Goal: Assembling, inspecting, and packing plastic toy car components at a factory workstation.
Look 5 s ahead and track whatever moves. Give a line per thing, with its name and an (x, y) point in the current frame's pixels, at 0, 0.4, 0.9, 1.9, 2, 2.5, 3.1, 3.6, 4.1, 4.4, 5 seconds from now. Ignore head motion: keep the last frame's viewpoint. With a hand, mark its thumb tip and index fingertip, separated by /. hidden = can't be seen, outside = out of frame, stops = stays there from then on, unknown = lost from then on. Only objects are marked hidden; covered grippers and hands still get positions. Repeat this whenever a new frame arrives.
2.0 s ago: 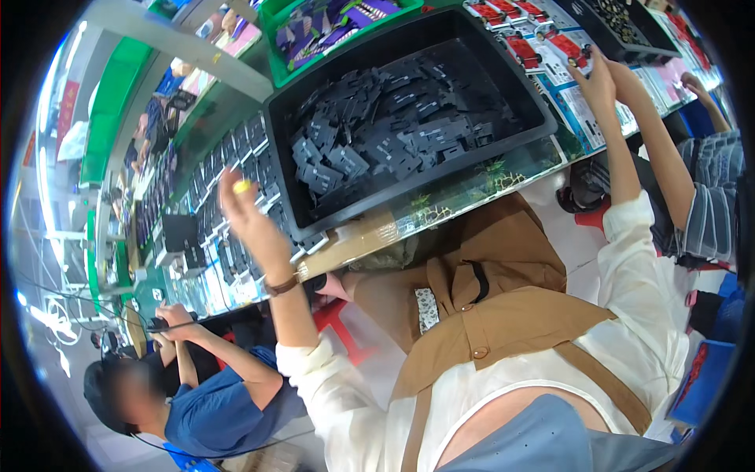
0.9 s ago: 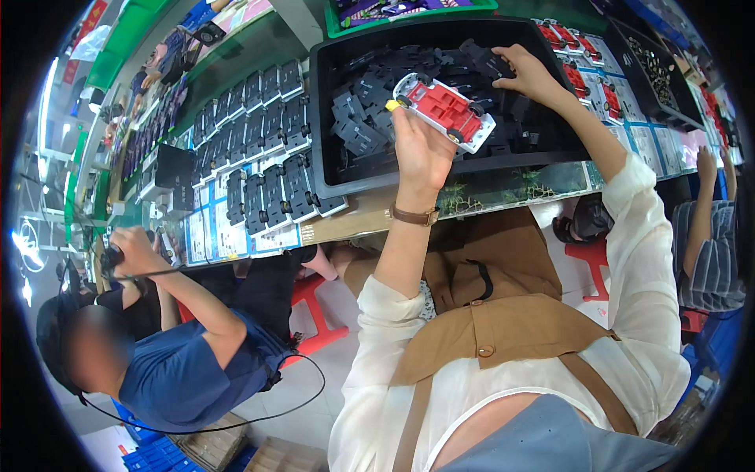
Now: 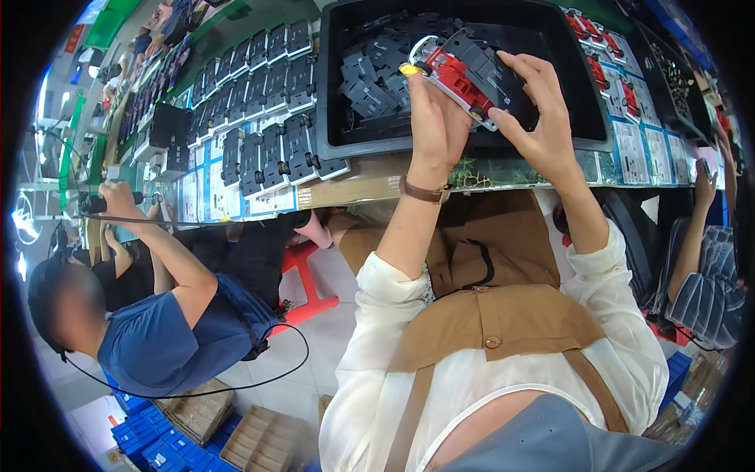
white toy car with red interior: (453, 83) (456, 80) (461, 79) (467, 83) (467, 80) (473, 74) (474, 85) (436, 101) (419, 94) (316, 103) (206, 169)
black plastic chassis plate: (478, 64) (460, 76) (462, 79) (467, 83) (467, 80) (473, 74) (474, 86) (438, 103) (421, 96) (320, 106) (207, 167)
left hand: (406, 67)/(449, 45) (457, 73)/(451, 57) (455, 69)/(449, 54) (462, 78)/(444, 58) (462, 78)/(443, 56) (457, 74)/(445, 49) (461, 86)/(452, 68) (429, 91)/(414, 66) (428, 104)/(427, 90) (346, 98)/(334, 89) (202, 178)/(203, 173)
right hand: (498, 113)/(507, 62) (475, 110)/(483, 61) (487, 98)/(484, 81) (490, 103)/(488, 78) (489, 107)/(489, 80) (492, 97)/(492, 68) (500, 105)/(500, 82) (481, 124)/(486, 90) (460, 117)/(465, 90) (504, 101)/(486, 57) (638, 138)/(634, 129)

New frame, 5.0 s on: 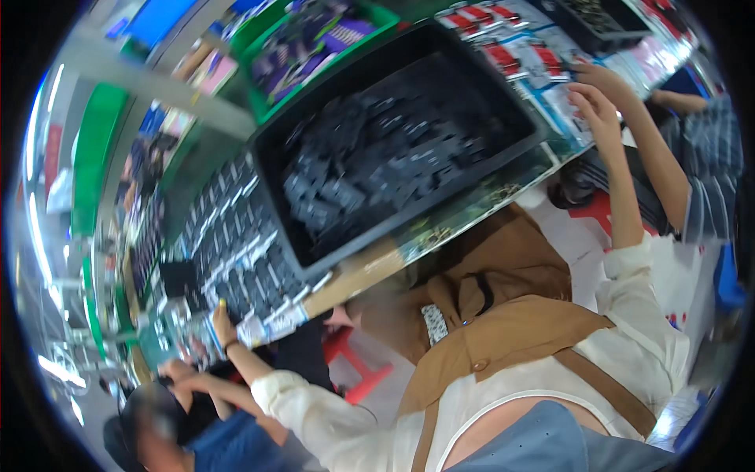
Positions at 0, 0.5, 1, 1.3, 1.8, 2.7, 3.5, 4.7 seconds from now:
white toy car with red interior: (547, 59) (567, 62) (455, 94) (369, 158) (374, 157) (373, 157) (355, 167) (302, 226)
black plastic chassis plate: hidden hidden hidden hidden (443, 84) (410, 102) (355, 165) (299, 227)
left hand: (224, 305)/(223, 300) (212, 259)/(203, 249) (389, 136)/(411, 110) (330, 165)/(352, 134) (337, 160)/(358, 134) (333, 163)/(358, 131) (349, 163)/(344, 145) (289, 225)/(287, 216)
right hand: (576, 96)/(568, 88) (545, 77)/(564, 56) (490, 127)/(496, 71) (453, 112)/(442, 87) (460, 100)/(463, 90) (434, 117)/(426, 91) (373, 179)/(361, 134) (417, 157)/(394, 134)

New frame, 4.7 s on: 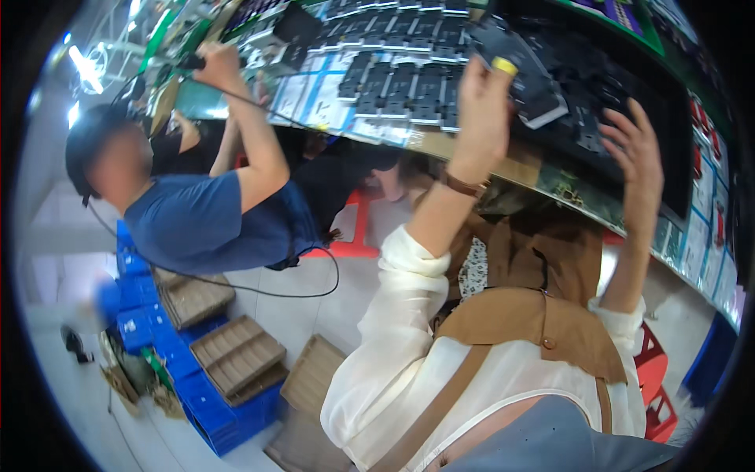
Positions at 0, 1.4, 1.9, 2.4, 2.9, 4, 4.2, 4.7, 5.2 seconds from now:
white toy car with red interior: (521, 74) hidden (369, 64) (369, 64) (369, 64) (369, 64) hidden hidden hidden
black plastic chassis plate: (521, 72) hidden (370, 63) (370, 63) (370, 63) (370, 63) hidden hidden hidden
white toy car with red interior: (718, 230) (718, 230) (606, 101) (569, 101) (575, 104) (581, 96) stops
black plastic chassis plate: hidden hidden hidden hidden hidden hidden hidden (668, 114) (609, 90)
left hand: (503, 63)/(502, 57) (412, 12)/outside (595, 70)/(610, 63) (556, 68)/(577, 66) (559, 67)/(583, 66) (566, 71)/(586, 61) (565, 71)/(586, 62) (565, 70)/(589, 64) (574, 71)/(600, 65)
right hand: (645, 136)/(629, 105) (711, 235)/(728, 246) (646, 153)/(672, 122) (624, 135)/(625, 113) (652, 125)/(652, 102) (606, 136)/(633, 112) (604, 133)/(632, 111) (669, 141)/(685, 117) (613, 124)/(639, 107)

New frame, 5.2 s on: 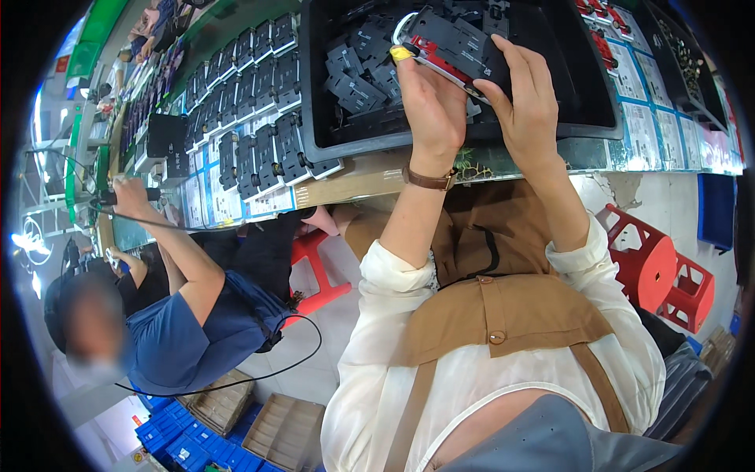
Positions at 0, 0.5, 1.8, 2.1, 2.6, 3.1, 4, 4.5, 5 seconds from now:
white toy car with red interior: (446, 61) (448, 56) (443, 59) (445, 62) (458, 66) (450, 67) (444, 68) (466, 70) (457, 72)
black plastic chassis plate: (454, 45) (449, 54) (453, 66) (457, 72) (467, 79) (464, 79) (460, 72) (539, 55) (557, 197)
left hand: (402, 52)/(432, 24) (443, 53)/(415, 29) (446, 63)/(442, 56) (449, 67)/(446, 59) (469, 73)/(450, 54) (476, 87)/(441, 49) (419, 89)/(455, 58) (420, 73)/(468, 47) (454, 87)/(453, 56)
right hand: (477, 80)/(499, 43) (470, 84)/(488, 47) (487, 88)/(481, 58) (515, 77)/(504, 61) (518, 84)/(509, 70) (525, 102)/(509, 75) (485, 109)/(510, 72) (582, 73)/(580, 56) (553, 114)/(528, 96)

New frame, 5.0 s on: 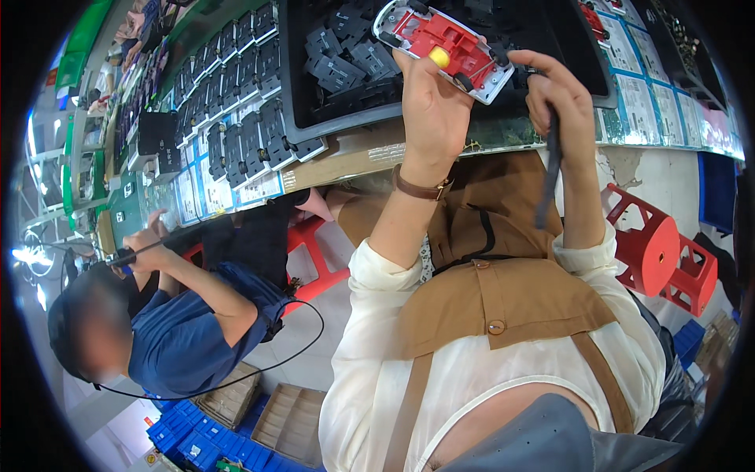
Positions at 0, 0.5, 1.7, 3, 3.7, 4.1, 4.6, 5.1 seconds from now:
white toy car with red interior: (444, 47) (456, 50) (452, 48) (413, 58) (221, 162) (196, 154) (214, 157) (214, 157)
black plastic chassis plate: (550, 168) (512, 143) (452, 48) (411, 59) (220, 161) (196, 153) (214, 156) (214, 156)
white toy car with red interior: (593, 22) (593, 22) (593, 22) (593, 22) (593, 22) (593, 22) (596, 21) (618, 16)
left hand: (432, 56)/(431, 26) (466, 74)/(447, 33) (449, 48)/(437, 27) (384, 54)/(379, 37) (209, 171)/(213, 148) (192, 152)/(187, 149) (336, 46)/(332, 15) (431, 26)/(439, 9)
right hand: (540, 80)/(513, 62) (515, 72)/(516, 53) (500, 52)/(508, 31) (509, 75)/(481, 55) (630, 101)/(618, 88) (596, 49)/(617, 23) (582, 38)/(605, 18) (605, 35)/(633, 20)

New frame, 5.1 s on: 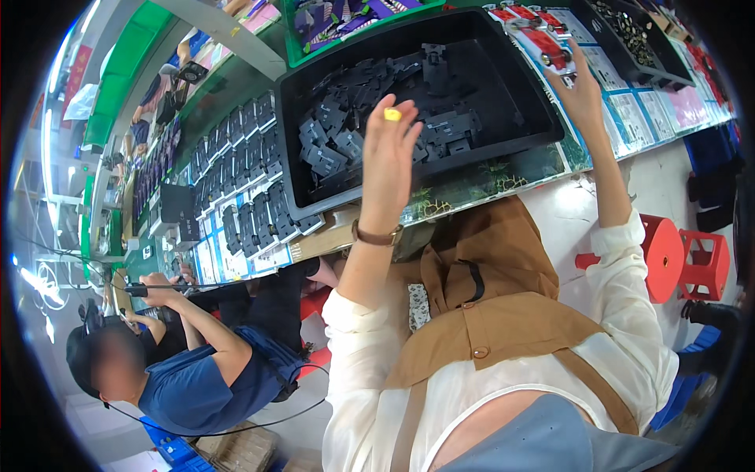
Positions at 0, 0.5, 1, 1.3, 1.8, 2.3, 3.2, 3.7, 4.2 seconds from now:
white toy car with red interior: (545, 50) (381, 128) (384, 124) (384, 126) (370, 134) (364, 135) (373, 139) stops
black plastic chassis plate: hidden hidden (447, 64) (430, 77) (381, 110) (375, 125) (381, 134) stops
left hand: (386, 116)/(393, 98) (338, 132)/(366, 103) (347, 128)/(368, 101) (349, 128)/(368, 102) (341, 130)/(365, 100) (369, 124)/(362, 110) (372, 128)/(360, 115) stops
right hand: (545, 72)/(567, 43) (441, 73)/(419, 63) (471, 68)/(463, 52) (461, 93)/(450, 59) (405, 134)/(406, 94) (401, 143)/(395, 107) (413, 140)/(412, 117) stops

